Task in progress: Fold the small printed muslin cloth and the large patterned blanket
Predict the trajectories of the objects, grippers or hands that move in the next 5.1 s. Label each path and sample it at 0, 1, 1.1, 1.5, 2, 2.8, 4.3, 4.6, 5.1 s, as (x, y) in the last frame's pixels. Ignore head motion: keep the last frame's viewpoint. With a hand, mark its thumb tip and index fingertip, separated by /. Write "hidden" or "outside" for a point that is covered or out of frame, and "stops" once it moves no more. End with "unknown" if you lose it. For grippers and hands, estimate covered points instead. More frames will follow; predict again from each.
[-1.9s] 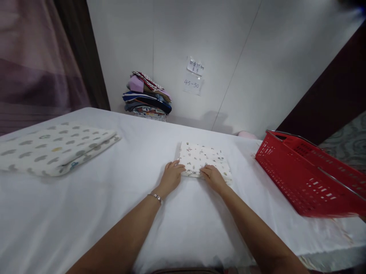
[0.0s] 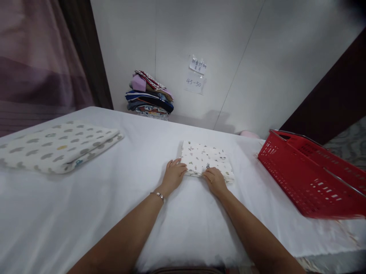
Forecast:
right hand: (204, 175)/(202, 176) (200, 173)/(198, 173) (199, 173)/(197, 172) (198, 171)/(195, 173) (198, 174)/(195, 173) (225, 178)/(221, 175) (177, 152)/(181, 146) (173, 154)/(179, 146) (174, 148)/(182, 141)

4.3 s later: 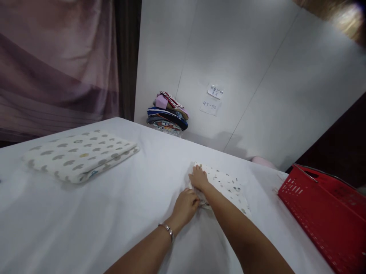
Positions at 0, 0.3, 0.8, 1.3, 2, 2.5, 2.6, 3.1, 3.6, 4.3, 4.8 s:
right hand: (189, 173)/(193, 166) (184, 175)/(191, 166) (187, 168)/(195, 161) (194, 164)/(201, 158) (216, 173)/(222, 167) (227, 179)/(230, 174) (229, 182)/(233, 177) (211, 178)/(214, 171) (186, 175)/(191, 168) (188, 169)/(195, 162) (193, 171)/(198, 165)

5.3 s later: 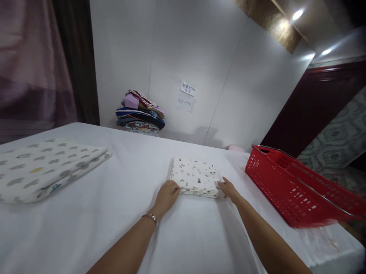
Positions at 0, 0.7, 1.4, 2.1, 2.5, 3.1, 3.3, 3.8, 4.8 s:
small folded printed muslin cloth: (197, 177) (197, 177) (201, 182) (205, 182) stops
left hand: (179, 189)/(180, 193) (175, 179)/(172, 186) (182, 192)/(177, 190) (178, 187)/(176, 191) (178, 187)/(178, 192) (177, 190)/(179, 192) (177, 190)/(178, 192) (176, 191)/(178, 194) (179, 174)/(176, 173)
right hand: (219, 180)/(223, 177) (217, 185)/(221, 185) (226, 187)/(228, 186) (193, 197)/(188, 193) (190, 190)/(186, 193) (184, 187)/(183, 191) (183, 187)/(182, 191) (182, 188)/(180, 192) (177, 198)/(177, 202)

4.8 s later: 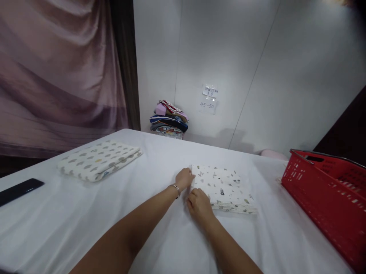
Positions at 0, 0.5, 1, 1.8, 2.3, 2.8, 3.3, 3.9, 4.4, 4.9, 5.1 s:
left hand: (194, 175)/(192, 174) (200, 172)/(199, 167) (203, 172)/(199, 167) (205, 176)/(200, 169) (204, 176)/(200, 169) (206, 173)/(199, 166) (205, 174)/(200, 167) (205, 172)/(200, 167) (198, 188)/(195, 178) (200, 197)/(200, 189) (200, 203)/(198, 200)
right hand: (189, 199)/(189, 202) (189, 202)/(186, 203) (186, 201)/(185, 200) (187, 208)/(187, 208) (235, 191)/(240, 184) (231, 179)/(235, 173) (227, 176)/(231, 171) (247, 197)/(252, 192) (246, 195)/(248, 196) (245, 194)/(246, 197) (247, 196)/(246, 198)

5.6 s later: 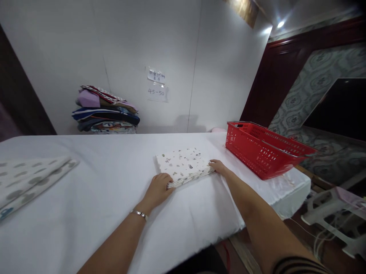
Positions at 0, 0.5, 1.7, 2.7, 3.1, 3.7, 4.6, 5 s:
small folded printed muslin cloth: (183, 166) (183, 166) (187, 165) (166, 168) (164, 169) stops
left hand: (172, 188)/(173, 184) (170, 189)/(173, 184) (161, 156)/(157, 154) (139, 175)/(132, 174) (135, 186)/(140, 177) (129, 182)/(138, 177) (142, 185)/(150, 184) (142, 187)/(148, 183)
right hand: (207, 163)/(208, 162) (208, 162)/(209, 159) (173, 191)/(164, 182) (184, 190)/(173, 188) (179, 195)/(171, 188) (176, 192)/(168, 188) (169, 191)/(162, 186) (171, 192)/(161, 186)

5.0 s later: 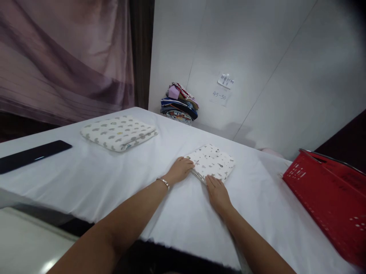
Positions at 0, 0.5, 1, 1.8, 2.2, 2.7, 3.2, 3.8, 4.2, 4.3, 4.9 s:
left hand: (192, 169)/(196, 168) (199, 180)/(205, 175) (190, 160)/(191, 157) (197, 161)/(197, 157) stops
right hand: (211, 187)/(204, 177) (207, 186)/(204, 175) (203, 187)/(202, 175) (211, 176)/(211, 167) (212, 172)/(213, 168) (213, 159)/(218, 157) unknown

